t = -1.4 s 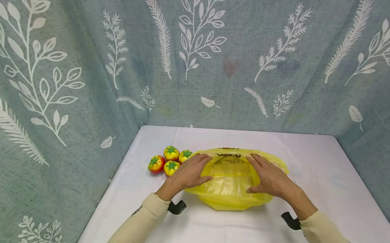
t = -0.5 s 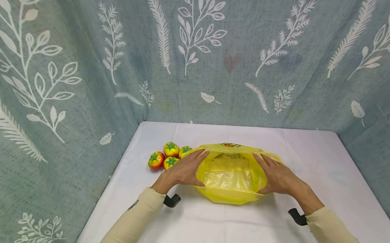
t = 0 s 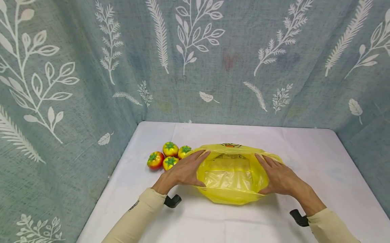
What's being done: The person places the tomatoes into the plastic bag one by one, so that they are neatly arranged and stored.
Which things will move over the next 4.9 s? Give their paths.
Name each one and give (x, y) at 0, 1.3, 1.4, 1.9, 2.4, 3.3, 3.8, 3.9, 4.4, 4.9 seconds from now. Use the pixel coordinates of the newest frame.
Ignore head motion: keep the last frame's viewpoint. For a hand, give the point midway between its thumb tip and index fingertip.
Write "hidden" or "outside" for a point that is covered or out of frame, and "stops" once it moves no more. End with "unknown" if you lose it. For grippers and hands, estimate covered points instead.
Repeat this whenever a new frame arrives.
left hand: (201, 168) (204, 166) (204, 166) (187, 155) (150, 146) (144, 153) (147, 154) (148, 154) (150, 156) (149, 158)
right hand: (249, 173) (248, 172) (247, 172) (246, 169) (259, 154) (260, 159) (260, 163) stops

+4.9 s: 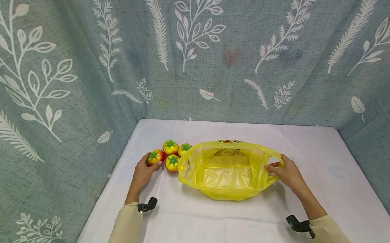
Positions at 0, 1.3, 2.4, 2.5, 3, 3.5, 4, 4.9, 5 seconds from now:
red and yellow tomato: (156, 159) (160, 144) (200, 134) (204, 134) (222, 140) (236, 150) (243, 160) (242, 155) (241, 155)
left hand: (149, 156) (153, 142) (192, 132) (197, 133) (214, 138) (229, 149) (236, 159) (236, 155) (235, 154)

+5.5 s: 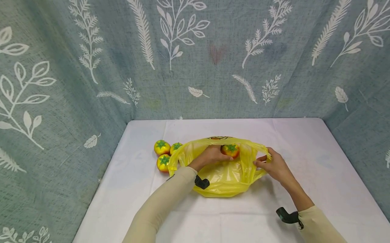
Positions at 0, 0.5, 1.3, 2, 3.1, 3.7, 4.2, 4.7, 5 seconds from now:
left hand: (224, 150) (224, 152) (226, 152) (215, 145) (149, 132) (152, 142) stops

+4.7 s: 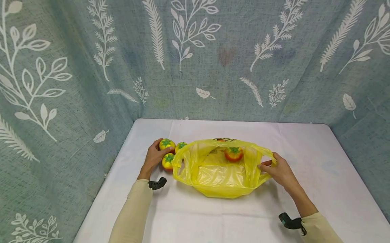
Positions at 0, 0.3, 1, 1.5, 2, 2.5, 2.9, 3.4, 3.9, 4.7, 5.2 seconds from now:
yellow-topped tomato: (167, 146) (167, 146) (166, 141) (169, 136) (174, 131) (185, 127) (199, 128) (213, 133) (227, 140) (235, 155) (236, 160)
left hand: (160, 143) (159, 142) (159, 136) (161, 131) (166, 126) (177, 123) (193, 124) (207, 129) (220, 136) (231, 152) (232, 158)

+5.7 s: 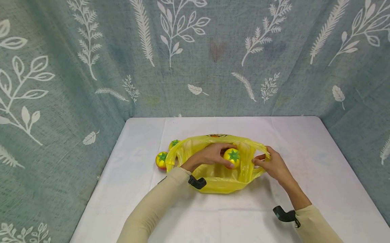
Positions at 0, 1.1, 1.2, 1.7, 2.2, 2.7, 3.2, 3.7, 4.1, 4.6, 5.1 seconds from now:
yellow-topped tomato: (232, 159) (232, 168) (232, 168) (232, 167) (230, 168) (227, 168) stops
left hand: (228, 156) (229, 167) (229, 167) (228, 165) (226, 164) (222, 160) (204, 143) (161, 134) (147, 139) (149, 151) (153, 157)

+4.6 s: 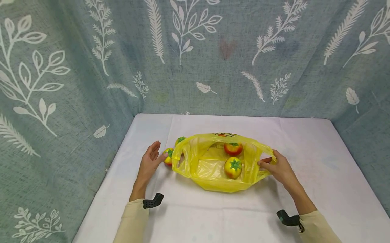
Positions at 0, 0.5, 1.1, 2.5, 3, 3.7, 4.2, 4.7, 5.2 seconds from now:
yellow-topped tomato: (169, 157) (169, 156) (169, 156) (166, 158) (166, 158) (159, 140) (183, 129) (205, 130) (217, 138)
left hand: (156, 147) (160, 154) (163, 155) (160, 156) (160, 156) (152, 137) (175, 125) (198, 126) (211, 134)

